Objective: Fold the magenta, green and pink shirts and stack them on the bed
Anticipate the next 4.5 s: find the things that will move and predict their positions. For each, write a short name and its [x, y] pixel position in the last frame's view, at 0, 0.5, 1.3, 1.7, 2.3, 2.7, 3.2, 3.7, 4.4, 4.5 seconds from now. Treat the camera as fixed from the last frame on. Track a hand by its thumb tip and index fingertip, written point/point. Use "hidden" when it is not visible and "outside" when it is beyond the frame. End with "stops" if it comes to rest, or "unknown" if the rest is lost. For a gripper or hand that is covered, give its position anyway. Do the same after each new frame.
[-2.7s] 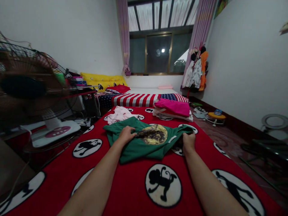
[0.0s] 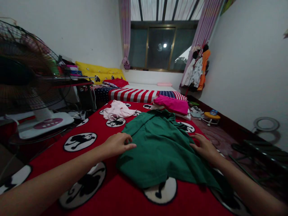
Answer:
green T-shirt with gold print: [160, 150] [161, 147] [154, 162] [153, 161] [149, 161] [148, 148] [151, 147] [153, 151] [154, 156] [154, 155]
left hand: [135, 145]/[132, 142] [132, 151]/[131, 151] [149, 152]/[154, 143] [130, 133]/[133, 128] [128, 126]/[125, 126] [127, 109]/[126, 109] [141, 113]/[142, 112] [152, 124]/[151, 118] [143, 132]/[141, 125] [143, 132]/[141, 125]
right hand: [190, 143]/[188, 137] [192, 141]/[185, 136] [183, 151]/[180, 143] [207, 135]/[208, 133] [173, 126]/[172, 127] [173, 116]/[172, 117] [170, 117]/[170, 115] [158, 122]/[160, 118] [195, 132]/[201, 131] [194, 135]/[197, 133]

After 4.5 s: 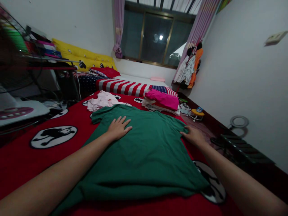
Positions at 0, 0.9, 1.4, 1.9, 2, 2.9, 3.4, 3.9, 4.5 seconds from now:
green T-shirt with gold print: [142, 150] [144, 147] [143, 150] [142, 153] [140, 153] [138, 153] [136, 151] [143, 154] [138, 155]
left hand: [132, 127]/[130, 120] [132, 128]/[130, 120] [132, 128]/[130, 120] [130, 130]/[129, 123] [127, 135]/[127, 125] [101, 120]/[96, 122] [104, 118]/[100, 116] [129, 130]/[132, 120] [78, 170]/[69, 171]
right hand: [182, 131]/[184, 128] [170, 117]/[172, 119] [169, 120]/[170, 119] [178, 146]/[175, 141] [177, 154]/[174, 151] [164, 148]/[163, 149] [164, 148]/[162, 149] [164, 149]/[162, 150] [138, 123]/[142, 122]

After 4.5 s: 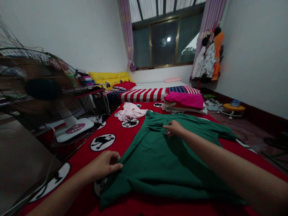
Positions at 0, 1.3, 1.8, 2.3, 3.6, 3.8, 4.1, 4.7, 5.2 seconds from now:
green T-shirt with gold print: [169, 156] [181, 158] [186, 156] [183, 159] [173, 157] [172, 157] [172, 152] [171, 146] [170, 147]
left hand: [124, 166]/[118, 167] [172, 141]/[166, 131] [171, 142]/[166, 132] [171, 142]/[166, 131] [160, 123]/[162, 125] [158, 128]/[162, 126] [159, 129]/[163, 129] [158, 127]/[162, 124] [158, 128]/[160, 123]
right hand: [162, 126]/[166, 125] [177, 125]/[175, 119] [218, 130]/[228, 131] [190, 107]/[193, 107] [227, 205]/[222, 205] [211, 198]/[210, 200] [174, 119]/[173, 118] [170, 110]/[171, 109] [160, 113]/[160, 112]

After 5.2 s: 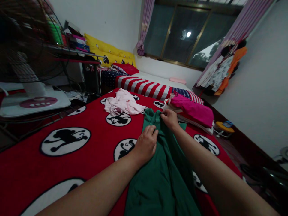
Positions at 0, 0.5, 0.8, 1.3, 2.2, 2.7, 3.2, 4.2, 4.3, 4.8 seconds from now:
green T-shirt with gold print: [162, 168] [160, 179] [164, 198] outside [173, 184] [164, 171] [169, 183] [168, 167] [169, 169] [169, 171]
left hand: [154, 140]/[159, 133] [147, 137]/[153, 132] [134, 171]/[148, 172] outside [148, 189]/[138, 187] [140, 151]/[142, 142] [162, 131]/[160, 127] [173, 145]/[176, 137] [183, 151]/[183, 142] [197, 156]/[185, 153]
right hand: [161, 117]/[160, 116] [173, 147]/[167, 139] outside/[194, 207] outside [206, 192]/[210, 201] [158, 154]/[154, 141] [182, 138]/[177, 144] [198, 155]/[201, 155] [198, 150]/[199, 152] [199, 144]/[199, 147]

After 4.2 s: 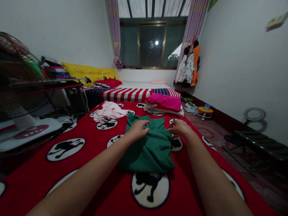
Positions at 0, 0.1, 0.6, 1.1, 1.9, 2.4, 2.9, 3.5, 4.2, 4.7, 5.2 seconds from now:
green T-shirt with gold print: [149, 146] [150, 147] [149, 147] [149, 144] [148, 143] [147, 129] [144, 135] [147, 130] [156, 95] [162, 71] [161, 99]
left hand: [148, 129]/[151, 123] [156, 131]/[157, 126] [163, 130]/[158, 132] [154, 117]/[154, 115] [134, 122]/[135, 125] [135, 108]/[134, 103] [133, 133]/[133, 128] [135, 146]/[138, 144] [135, 130]/[137, 127] stops
right hand: [168, 130]/[169, 130] [167, 127]/[169, 129] [165, 122]/[167, 125] [159, 126]/[159, 126] [163, 129]/[160, 127] [161, 113]/[160, 109] [164, 138]/[163, 133] [143, 149]/[137, 142] unknown

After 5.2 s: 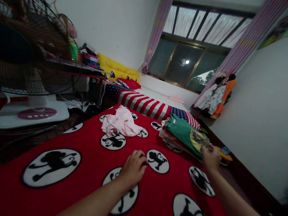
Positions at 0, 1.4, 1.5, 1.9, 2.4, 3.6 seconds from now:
green T-shirt with gold print: [188, 136] [194, 145] stops
light pink shirt: [121, 123] [124, 158] [132, 172] [138, 180] [136, 186] [146, 197]
left hand: [144, 166]/[148, 166] [161, 187]/[167, 187] outside [139, 188]/[144, 179] [144, 200]/[143, 187] outside
right hand: [203, 145]/[204, 143] [171, 184]/[161, 177] [182, 188]/[168, 183] outside/[169, 197] outside/[161, 208] unknown

